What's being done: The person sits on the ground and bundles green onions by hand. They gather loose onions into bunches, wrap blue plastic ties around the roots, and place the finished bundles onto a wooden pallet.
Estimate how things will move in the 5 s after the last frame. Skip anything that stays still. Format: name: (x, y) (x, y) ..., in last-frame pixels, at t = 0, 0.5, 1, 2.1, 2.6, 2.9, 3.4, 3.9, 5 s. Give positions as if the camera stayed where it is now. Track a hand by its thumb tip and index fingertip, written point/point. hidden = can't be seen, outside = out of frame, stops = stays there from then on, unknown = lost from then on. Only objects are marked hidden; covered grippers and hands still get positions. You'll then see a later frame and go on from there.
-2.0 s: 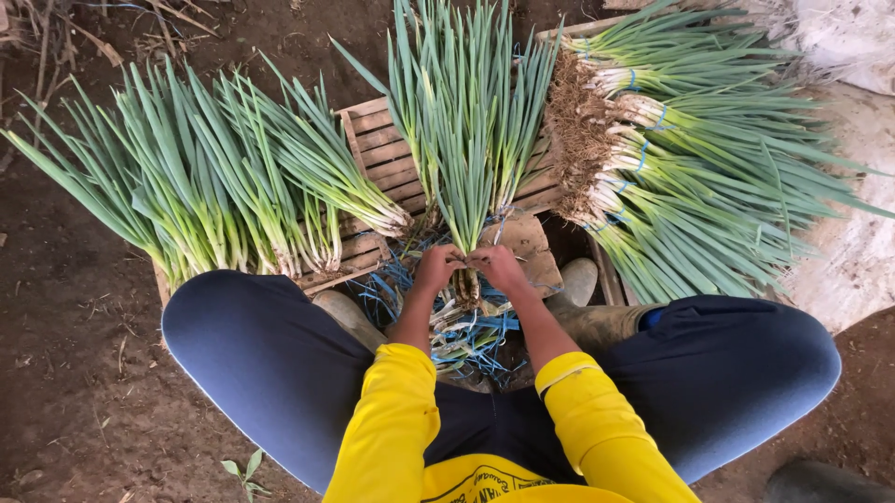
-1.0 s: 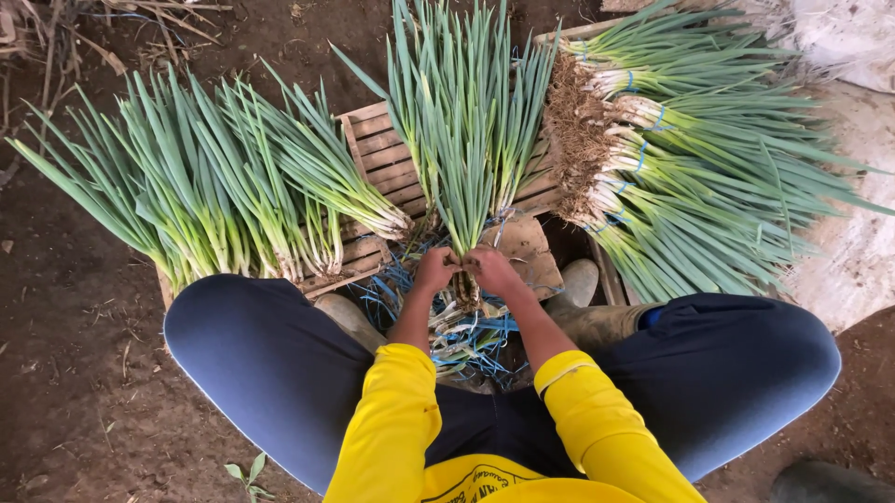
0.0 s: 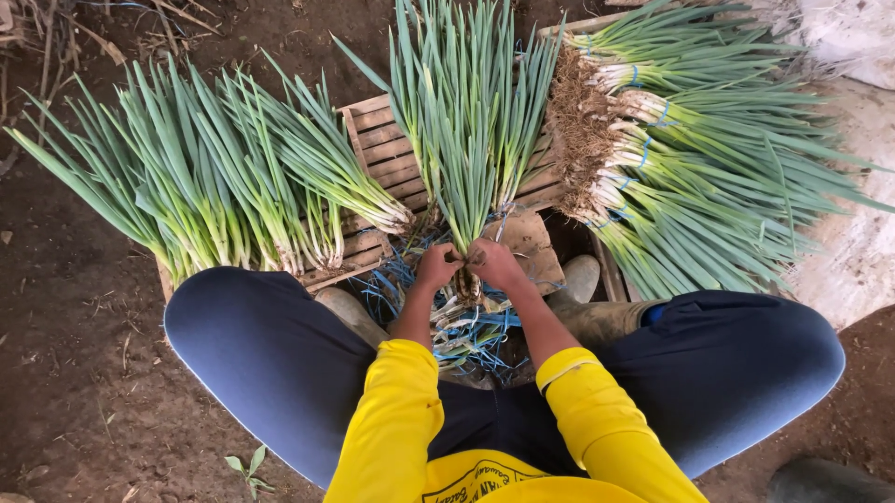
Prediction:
left hand: (461, 260)/(459, 260) (462, 258)/(459, 261) (460, 259)/(460, 259) (455, 257)/(459, 257) (454, 258)/(455, 258) (457, 258)/(457, 257) (451, 257)/(453, 256) (451, 258)/(453, 257) (441, 249)/(445, 261)

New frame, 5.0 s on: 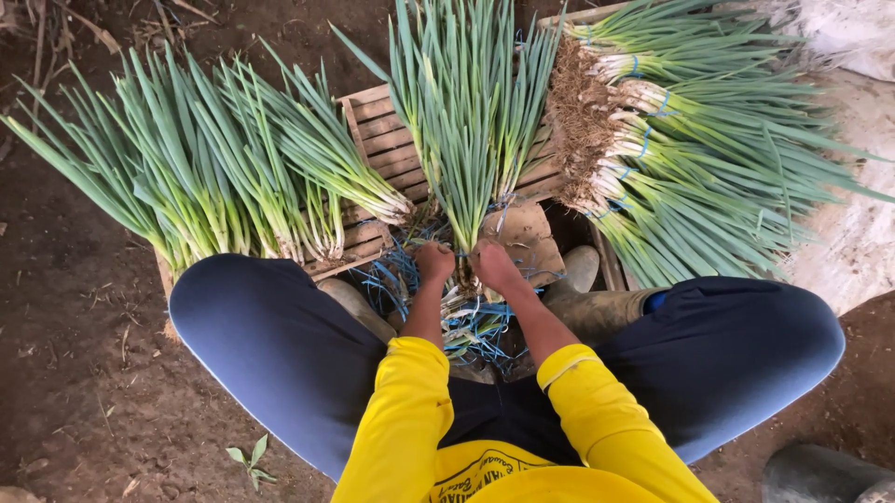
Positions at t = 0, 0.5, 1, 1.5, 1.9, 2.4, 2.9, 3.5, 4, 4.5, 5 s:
slim green onion bunch: (464, 161) (453, 167) (418, 168) (516, 163) (658, 135) (726, 161) (726, 161) hidden hidden hidden hidden
blue plastic tie: hidden hidden hidden hidden hidden hidden hidden hidden hidden (390, 269) (406, 220)
left hand: (441, 245)/(445, 257) (456, 236)/(441, 244) (464, 232)/(432, 229) (495, 267)/(477, 229) (479, 222)/(472, 214) (472, 229)/(470, 221) (391, 152)/(404, 124) (349, 170)/(338, 127) (341, 173)/(329, 150) (344, 171)/(334, 142) (385, 199)/(380, 179)
right hand: (470, 255)/(478, 252) (471, 241)/(473, 238) (475, 221)/(471, 225) (475, 212)/(486, 198) (604, 152)/(604, 156) (703, 150)/(684, 166) (509, 189)/(514, 188) (427, 246)/(423, 230) (393, 281)/(396, 283) (399, 285)/(399, 280) (412, 226)/(414, 232)

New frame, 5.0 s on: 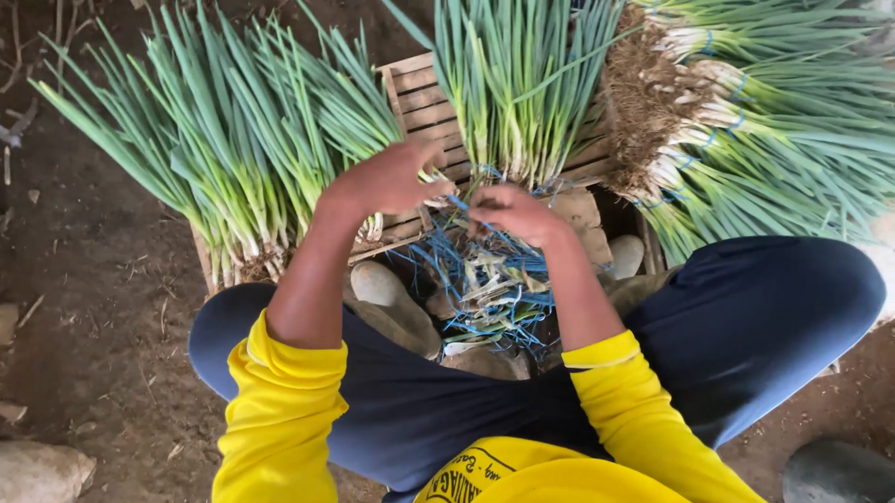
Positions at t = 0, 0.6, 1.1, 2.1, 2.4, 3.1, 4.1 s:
blue plastic tie: (459, 205) (523, 191) (503, 176) (470, 187) (473, 194) (467, 204) (467, 213)
left hand: (447, 185)/(439, 163) (514, 185)/(516, 177) (470, 104)/(470, 112) (469, 181)/(462, 178) (471, 186)/(476, 187) (464, 198)/(470, 200) (466, 205)/(468, 210)
right hand: (465, 211)/(466, 218) (524, 199)/(521, 201) (503, 254)/(503, 242) (513, 315)/(520, 316) (506, 315)/(524, 307) (532, 287)/(541, 293) (511, 289)/(516, 286)

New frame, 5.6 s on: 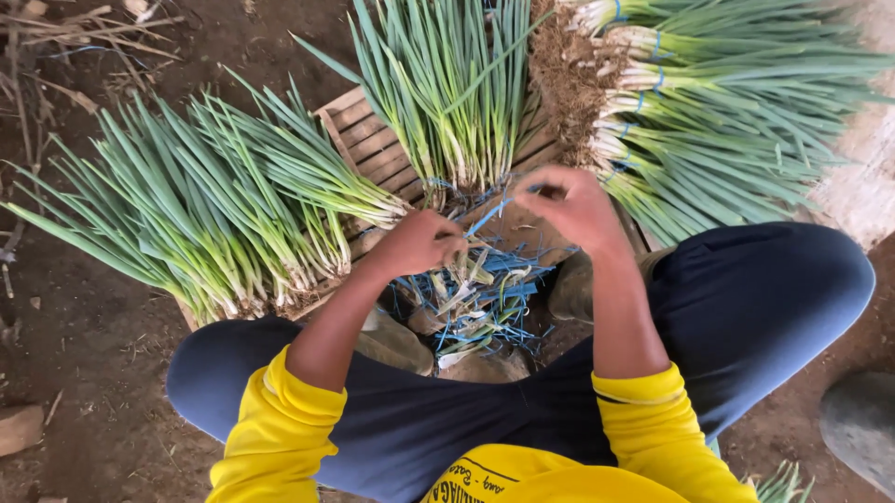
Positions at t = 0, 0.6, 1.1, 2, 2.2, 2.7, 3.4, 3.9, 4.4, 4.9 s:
blue plastic tie: (487, 218) (483, 228) (481, 235) hidden hidden (481, 234) hidden hidden hidden (494, 214)
left hand: (464, 243)/(463, 250) (432, 278)/(420, 270) (464, 255)/(464, 212) (433, 295)/(421, 289) (434, 304)/(433, 269) (472, 237)/(470, 200) (445, 222)/(452, 223) (443, 223)/(447, 224) (446, 242)/(449, 241) (461, 244)/(460, 232)
right hand: (519, 205)/(515, 193) (508, 278)/(516, 278) (496, 240)/(491, 240) (499, 237)/(508, 229) (494, 235)/(504, 229) (486, 229)/(483, 224) (535, 151)/(528, 155) (493, 252)/(511, 245) (502, 205)/(506, 198) (493, 184)/(495, 178)

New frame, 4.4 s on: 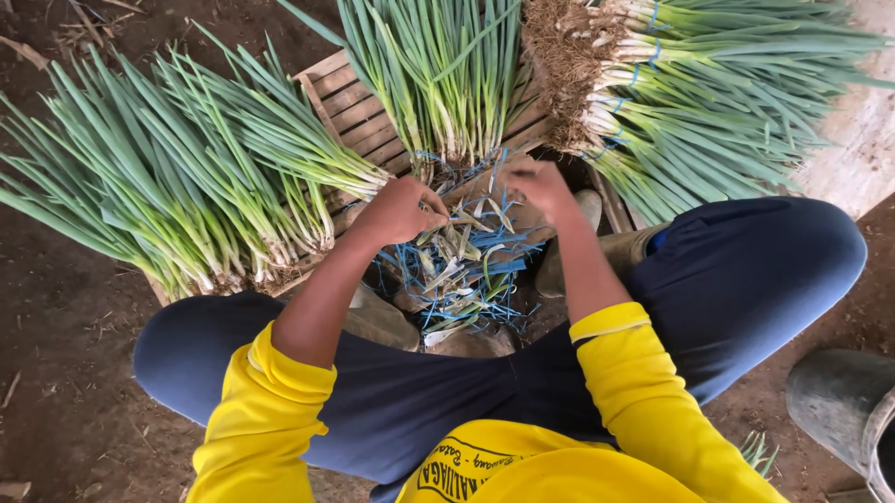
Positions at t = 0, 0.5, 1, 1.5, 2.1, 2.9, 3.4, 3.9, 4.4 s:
blue plastic tie: hidden (492, 188) (471, 165) (469, 180) (511, 122) (514, 35) outside outside outside
left hand: (442, 216)/(444, 216) (458, 219)/(456, 207) (468, 187)/(465, 186) (467, 193)/(471, 192) (488, 172)/(499, 170) (477, 119)/(492, 119) (436, 97)/(452, 93) (371, 46)/(379, 40) (358, 62)/(363, 56)
right hand: (499, 180)/(502, 173) (492, 156)/(494, 150) (486, 142)/(485, 145) (466, 163)/(471, 164) (532, 76)/(532, 84) outside outside outside outside

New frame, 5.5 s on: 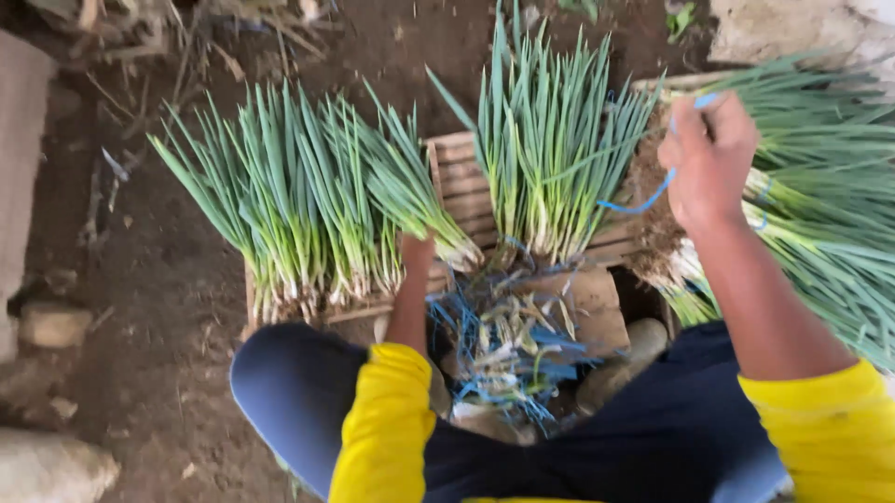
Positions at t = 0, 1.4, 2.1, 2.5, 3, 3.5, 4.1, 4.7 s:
thick green onion bunch: (408, 193) (429, 160) (482, 134) (501, 120) (519, 125) stops
blue plastic tie: (660, 189) (598, 280) (562, 324) hidden hidden hidden hidden hidden
left hand: (432, 223)/(405, 231) (446, 228)/(441, 215) (509, 254)/(475, 199) (513, 245)/(500, 208) (497, 242)/(491, 200) (504, 250)/(494, 211) (495, 245)/(491, 207) (497, 251)/(495, 213)
right hand: (681, 107)/(692, 117) (580, 194)/(591, 193) (531, 260)/(531, 240) (515, 251)/(536, 206) (518, 244)/(530, 216) (516, 252)/(529, 222) (518, 251)/(530, 238) (502, 254)/(537, 267)

